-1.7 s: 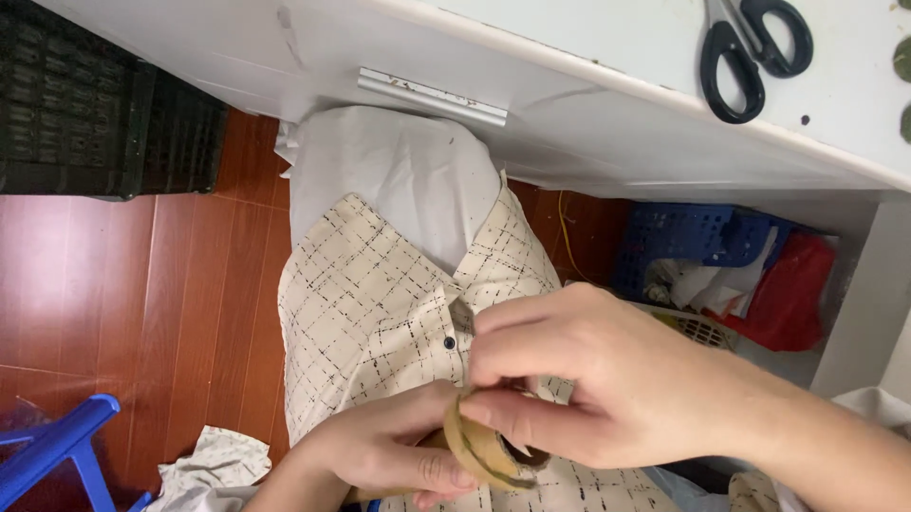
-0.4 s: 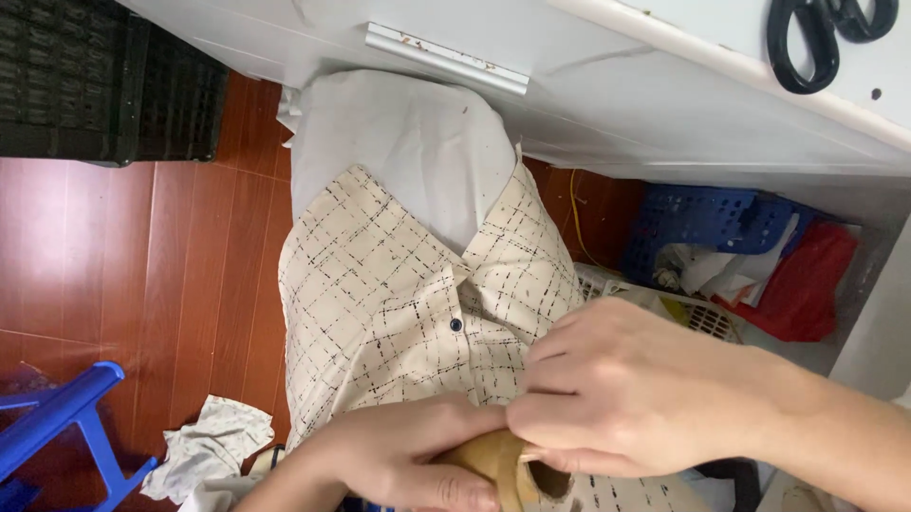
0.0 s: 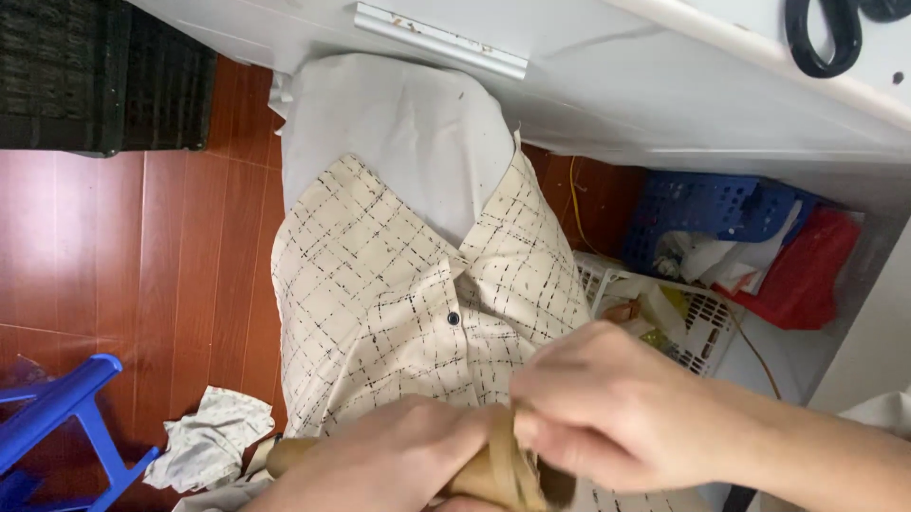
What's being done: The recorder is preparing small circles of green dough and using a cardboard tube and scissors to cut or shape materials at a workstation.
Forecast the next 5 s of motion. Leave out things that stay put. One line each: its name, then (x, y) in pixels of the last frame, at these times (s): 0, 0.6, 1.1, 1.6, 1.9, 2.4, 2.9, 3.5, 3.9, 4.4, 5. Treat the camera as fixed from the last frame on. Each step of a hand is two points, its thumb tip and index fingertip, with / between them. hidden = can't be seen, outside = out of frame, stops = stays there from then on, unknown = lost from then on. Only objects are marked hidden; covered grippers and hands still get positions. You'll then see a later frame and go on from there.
brown cardboard tube: (413, 472) (406, 476) (387, 422) (403, 444) (391, 397) (386, 418) (344, 365) (373, 340) (326, 302) (329, 331) (335, 339)
left hand: (503, 492)/(492, 454) (481, 498)/(488, 461) (511, 436)/(499, 393) (512, 461)/(511, 415) (500, 414)/(497, 392) (466, 458)/(472, 383) (465, 350)/(447, 361) (438, 395)/(444, 369) (444, 352)/(455, 324) (479, 324)/(475, 341) (400, 347)/(390, 354)
right hand: (512, 441)/(567, 446) (554, 488)/(573, 458) (569, 359)/(596, 389) (575, 444)/(588, 443) (589, 358)/(562, 405) (533, 472)/(559, 432) (580, 375)/(562, 419) (611, 426)/(586, 425) (542, 415)/(567, 391) (581, 363)/(545, 375) (583, 496)/(572, 408)

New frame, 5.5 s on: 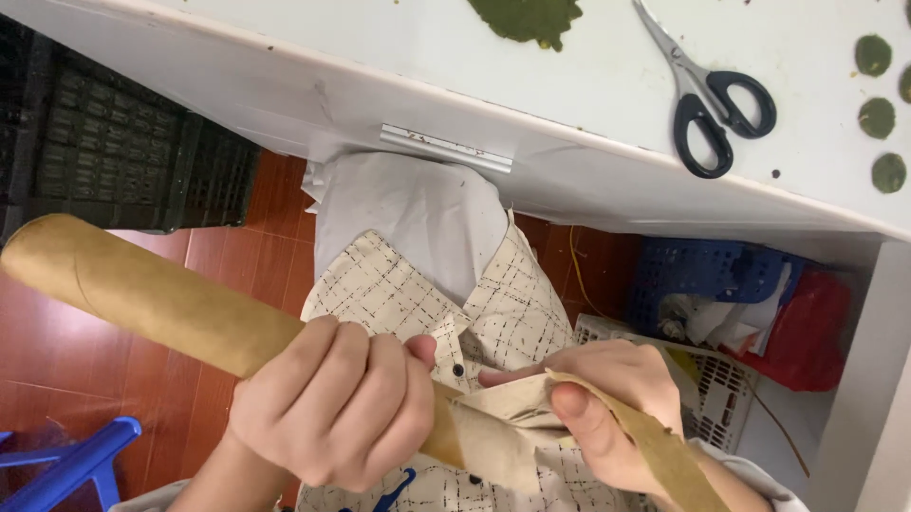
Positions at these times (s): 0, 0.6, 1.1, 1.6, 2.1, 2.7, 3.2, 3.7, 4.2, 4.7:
brown cardboard tube: (285, 363) (319, 366) (352, 356) (359, 372) (359, 365) (358, 372) (407, 392) (403, 379) (431, 399) (450, 412)
black-handled scissors: (702, 87) (702, 87) (702, 87) (702, 87) (702, 87) (702, 87) (691, 121) (789, 351) (558, 394) (556, 420)
left hand: (417, 333)/(396, 352) (413, 348)/(406, 373) (411, 345)/(405, 332) (417, 323)/(397, 348) (417, 318)/(396, 335) (398, 379)/(375, 329) (427, 403)/(429, 345) (430, 390)/(403, 298) (466, 411)/(434, 321) (476, 414)/(450, 342)
right hand: (568, 406)/(556, 408) (586, 428)/(514, 423) (526, 426)/(506, 361) (541, 421)/(536, 374) (573, 373)/(545, 358) (704, 213)/(700, 139) (713, 155)/(727, 107) (746, 386)/(783, 322) (572, 418)/(580, 344) (567, 441)/(566, 382)

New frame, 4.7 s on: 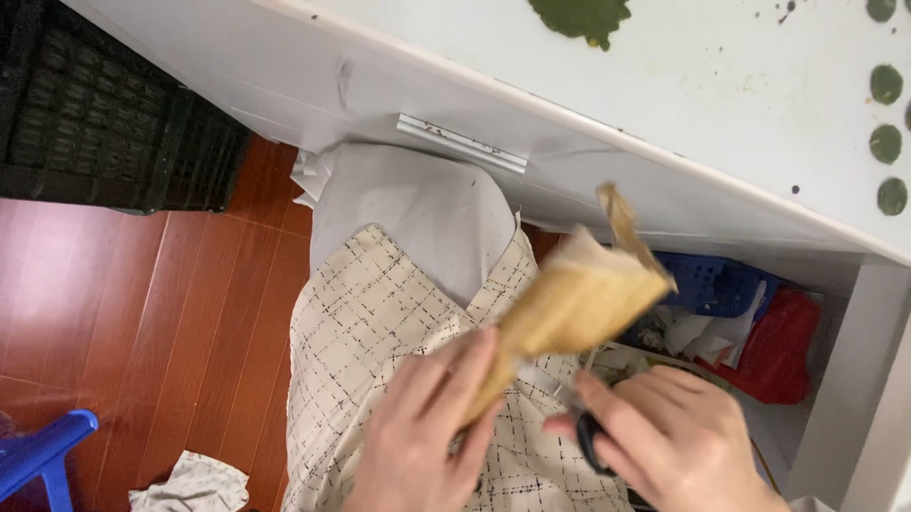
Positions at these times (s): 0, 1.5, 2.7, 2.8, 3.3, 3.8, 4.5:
brown cardboard tube: (470, 398) (456, 366) (489, 420) (491, 429) (471, 419) (421, 398) (444, 380)
black-handled scissors: (579, 410) (565, 414) (560, 374) (544, 377) (516, 379) (527, 374) (618, 342)
left hand: (494, 401)/(475, 328) (478, 392)/(481, 301) (511, 445)/(507, 419) (515, 453)/(505, 426) (496, 442)/(485, 399) (468, 415)/(460, 357) (467, 415)/(456, 361)
right hand: (584, 432)/(588, 373) (553, 478)/(551, 395) (568, 370)/(559, 341) (571, 379)/(536, 330) (549, 371)/(505, 349) (562, 390)/(530, 351) (578, 378)/(585, 321)

